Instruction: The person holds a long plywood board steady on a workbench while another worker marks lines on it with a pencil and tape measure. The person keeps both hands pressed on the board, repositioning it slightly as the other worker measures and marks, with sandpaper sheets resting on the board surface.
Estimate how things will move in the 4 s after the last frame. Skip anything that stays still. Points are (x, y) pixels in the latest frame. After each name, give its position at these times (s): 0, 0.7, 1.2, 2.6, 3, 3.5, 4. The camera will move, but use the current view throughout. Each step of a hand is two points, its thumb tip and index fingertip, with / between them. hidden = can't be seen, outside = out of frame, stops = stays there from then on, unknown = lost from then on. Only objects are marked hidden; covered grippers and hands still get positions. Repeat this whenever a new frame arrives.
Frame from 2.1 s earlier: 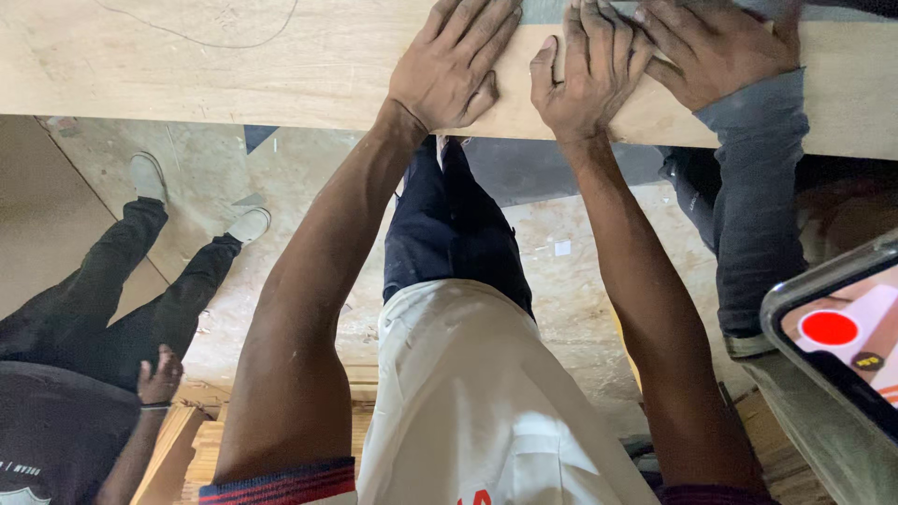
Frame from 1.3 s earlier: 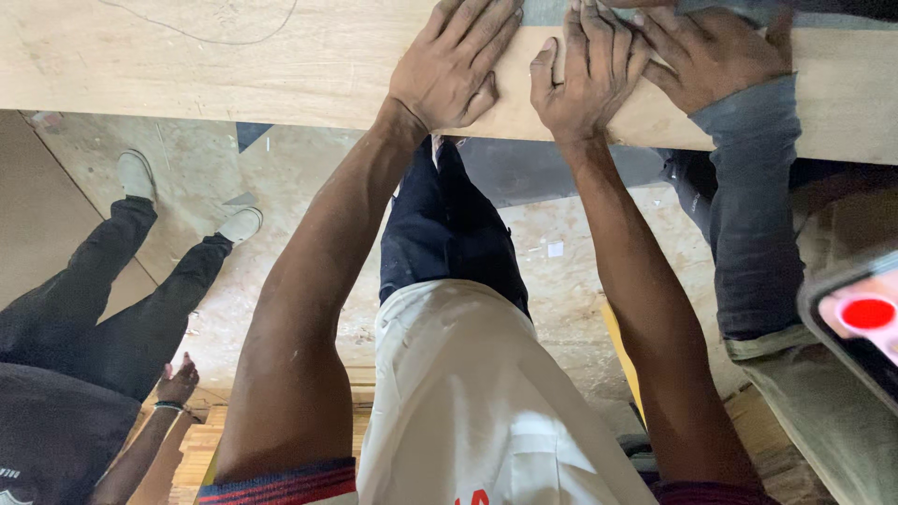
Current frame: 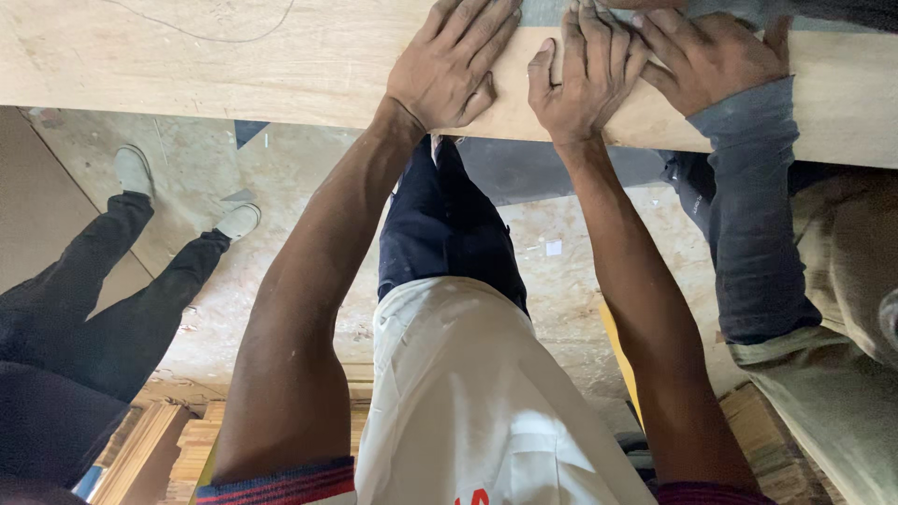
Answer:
left hand: (484, 75)/(507, 10) (483, 78)/(505, 12) (482, 81)/(502, 12) (585, 26)/(599, 15) (580, 30)/(591, 20) (553, 33)/(577, 16) (540, 32)/(583, 17)
right hand: (553, 43)/(571, 8) (549, 41)/(571, 8) (540, 46)/(563, 14) (481, 60)/(496, 37) (474, 52)/(494, 32) (506, 38)/(552, 32) (511, 35)/(556, 35)

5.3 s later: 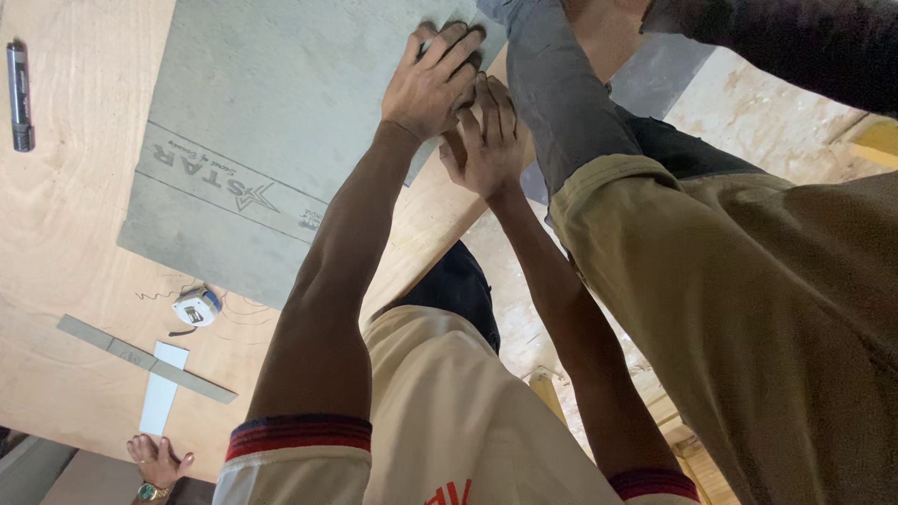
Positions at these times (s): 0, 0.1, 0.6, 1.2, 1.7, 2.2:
left hand: (458, 108)/(470, 70) (458, 109)/(469, 71) (460, 105)/(472, 68) (467, 97)/(472, 69) (463, 102)/(478, 63) (449, 85)/(475, 44)
right hand: (441, 134)/(462, 104) (441, 134)/(462, 103) (440, 133)/(461, 98) (442, 131)/(462, 100) (445, 125)/(463, 84) (431, 129)/(439, 108)

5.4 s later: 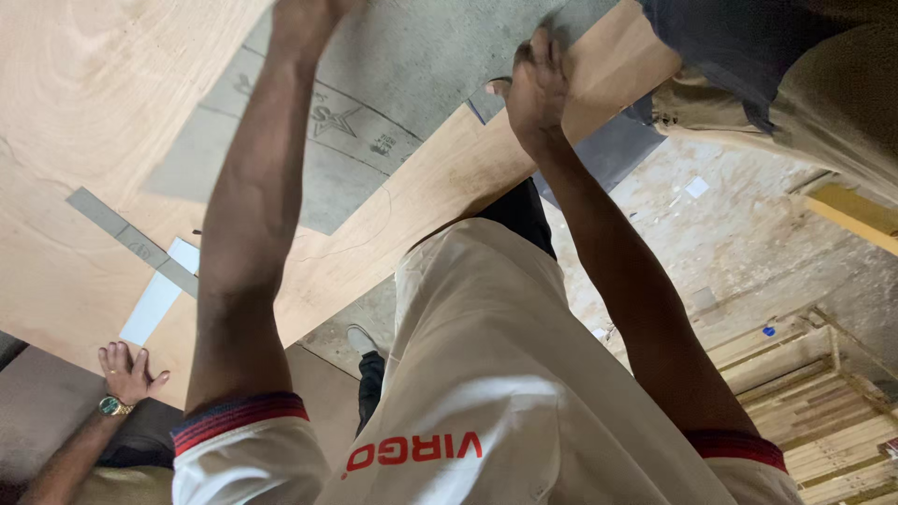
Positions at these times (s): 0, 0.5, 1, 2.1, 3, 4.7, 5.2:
large grey laminate sheet with STAR logo: hidden hidden (332, 70) (393, 54) stops
narrow grey laminate strip: (578, 25) (578, 25) (578, 25) (536, 92) (194, 251) (419, 145) (419, 145)
right hand: (483, 86)/(525, 43) (484, 86)/(524, 44) (487, 85)/(526, 38) (577, 96)/(555, 75) (568, 68)/(548, 57) unknown

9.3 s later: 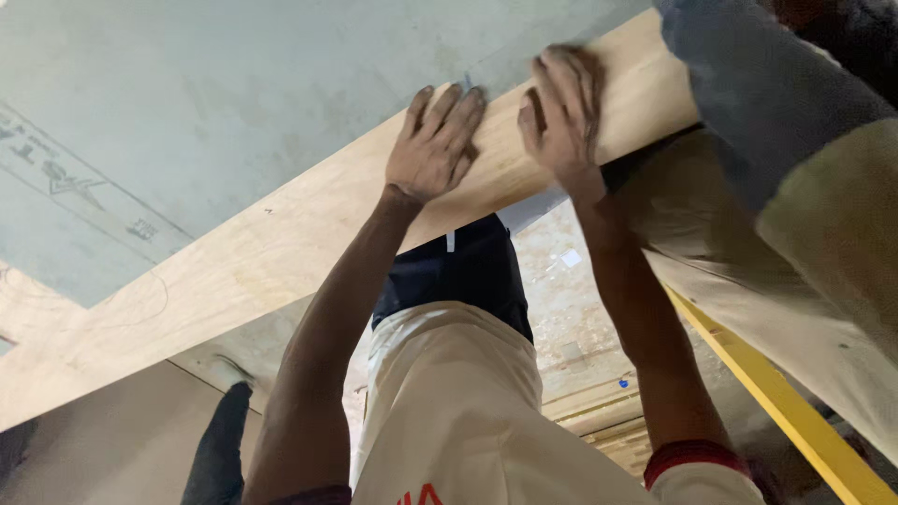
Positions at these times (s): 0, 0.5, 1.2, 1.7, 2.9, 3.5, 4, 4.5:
left hand: (472, 146)/(479, 99) (466, 148)/(474, 102) (469, 143)/(479, 99) (471, 143)/(481, 97) (469, 141)/(481, 95) (475, 132)/(487, 90) (476, 129)/(490, 87) (487, 122)/(500, 78)
right hand: (528, 94)/(535, 63) (548, 82)/(556, 53) (551, 79)/(558, 50) (554, 77)/(562, 48) (555, 76)/(565, 45) (560, 75)/(573, 38) (564, 71)/(575, 37) (572, 66)/(584, 33)

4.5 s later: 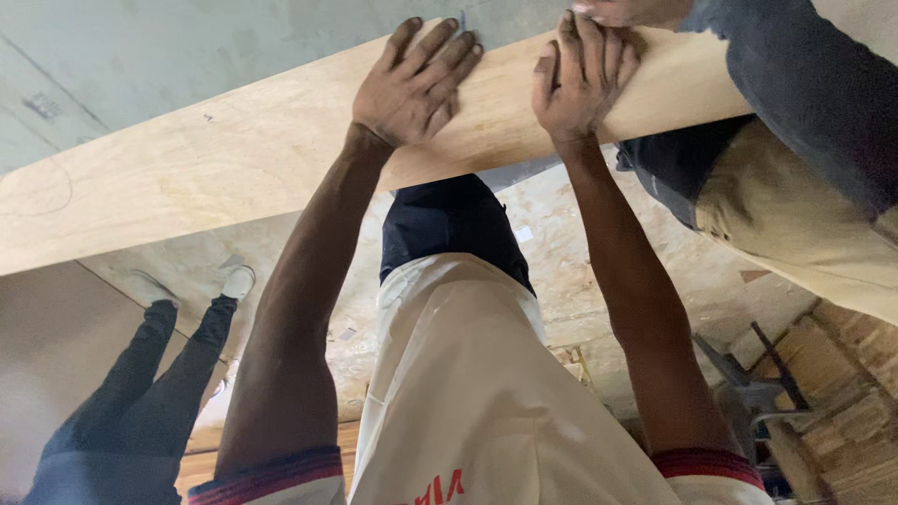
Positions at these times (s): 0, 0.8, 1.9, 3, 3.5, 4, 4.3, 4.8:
right hand: (551, 50)/(569, 18) (561, 34)/(577, 3) (567, 32)/(583, 0) (566, 33)/(580, 3) (555, 41)/(571, 9) stops

